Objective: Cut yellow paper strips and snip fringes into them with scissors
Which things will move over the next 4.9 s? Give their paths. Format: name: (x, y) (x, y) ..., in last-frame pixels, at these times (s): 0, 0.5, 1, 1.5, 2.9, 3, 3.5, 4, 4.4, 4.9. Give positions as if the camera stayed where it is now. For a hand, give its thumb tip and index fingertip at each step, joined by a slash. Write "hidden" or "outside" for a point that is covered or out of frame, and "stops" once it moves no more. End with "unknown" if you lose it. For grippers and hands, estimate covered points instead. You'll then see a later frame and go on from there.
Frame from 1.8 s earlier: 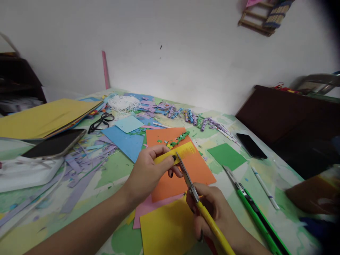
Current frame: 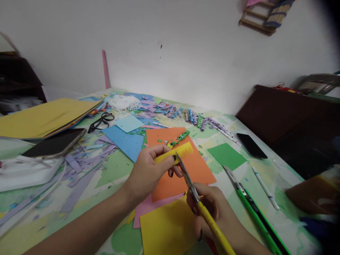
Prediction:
right hand: (184, 235)/(198, 214) (198, 238)/(197, 214) (190, 238)/(196, 212) (180, 233)/(199, 213) (188, 236)/(197, 212) (185, 235)/(197, 212) (183, 236)/(198, 212) (209, 240)/(197, 213) (192, 242)/(197, 213) (184, 237)/(198, 213)

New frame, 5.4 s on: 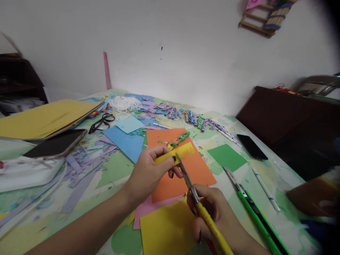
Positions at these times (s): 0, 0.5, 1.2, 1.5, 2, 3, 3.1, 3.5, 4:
right hand: (183, 237)/(198, 214) (210, 239)/(196, 215) (178, 237)/(197, 214) (184, 240)/(197, 213) (201, 239)/(198, 213) (202, 241)/(197, 213) (194, 243)/(197, 213) (180, 237)/(198, 213) (178, 239)/(199, 214)

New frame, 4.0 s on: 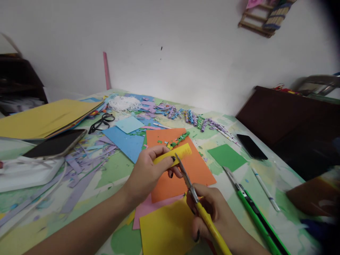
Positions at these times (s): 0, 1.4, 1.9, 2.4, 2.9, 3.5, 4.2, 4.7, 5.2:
yellow fringed paper strip: (173, 154) (174, 153) (174, 154) (174, 154) (171, 151) (184, 171) (188, 183) (191, 184) (187, 160)
scissors with yellow and red handles: (198, 205) (199, 205) (200, 205) (202, 206) (211, 205) (224, 199) (223, 198) (227, 197) (232, 193)
left hand: (176, 158)/(177, 164) (177, 157)/(176, 163) (178, 157)/(177, 163) (177, 156)/(178, 163) (173, 153)/(174, 157) (185, 173)/(180, 179) (191, 188)/(185, 194) (191, 184)/(188, 193) (186, 165)/(180, 173)
right hand: (177, 239)/(199, 214) (186, 237)/(197, 213) (198, 244)/(198, 215) (216, 241)/(200, 215) (202, 233)/(202, 210) (209, 179)/(203, 175) (207, 180)/(207, 180) (214, 178)/(214, 181) (217, 175)/(215, 177)

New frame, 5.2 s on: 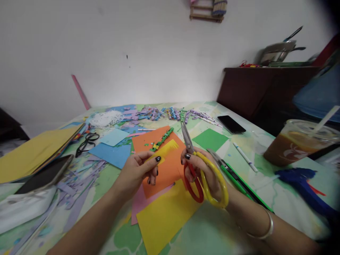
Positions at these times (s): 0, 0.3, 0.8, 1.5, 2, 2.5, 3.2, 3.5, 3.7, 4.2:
yellow fringed paper strip: (162, 153) (154, 145) (145, 142) (140, 144) (143, 148) (144, 154) (146, 158) stops
scissors with yellow and red handles: (199, 168) (194, 172) (188, 171) (195, 180) (189, 182) (186, 187) stops
left hand: (161, 158)/(158, 165) (154, 152)/(152, 161) (146, 146)/(143, 151) (141, 144)/(144, 148) (146, 150)/(147, 153) (147, 156)/(149, 159) (149, 158)/(152, 160) stops
right hand: (184, 157)/(186, 160) (175, 177)/(180, 164) (172, 172)/(170, 160) (180, 192)/(187, 186) (174, 193)/(183, 190) (171, 204)/(180, 193) (169, 202)/(178, 192) (169, 203)/(176, 192) (169, 205)/(176, 193) (168, 207)/(178, 194)

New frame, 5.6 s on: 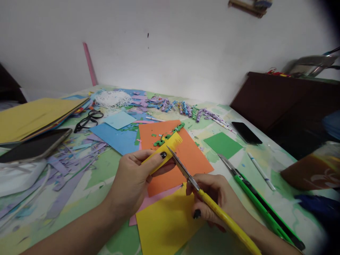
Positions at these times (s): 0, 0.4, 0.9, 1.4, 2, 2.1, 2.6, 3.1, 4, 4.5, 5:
right hand: (189, 215)/(192, 202) (187, 215)/(193, 202) (186, 214)/(195, 203) (185, 214)/(196, 204) (195, 226)/(193, 202) (196, 225)/(193, 202) (187, 218)/(194, 202) (184, 219)/(195, 203) (191, 219)/(196, 203) (184, 221)/(197, 205) (197, 223)/(194, 203)

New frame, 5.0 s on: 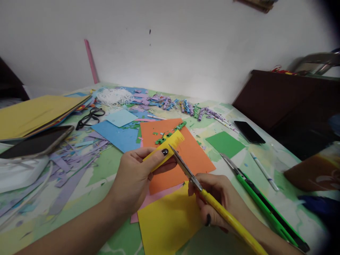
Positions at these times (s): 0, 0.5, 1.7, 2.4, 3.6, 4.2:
right hand: (200, 223)/(196, 203) (191, 216)/(196, 203) (191, 216)/(198, 201) (193, 221)/(196, 199) (190, 210)/(196, 202) (187, 212)/(197, 201)

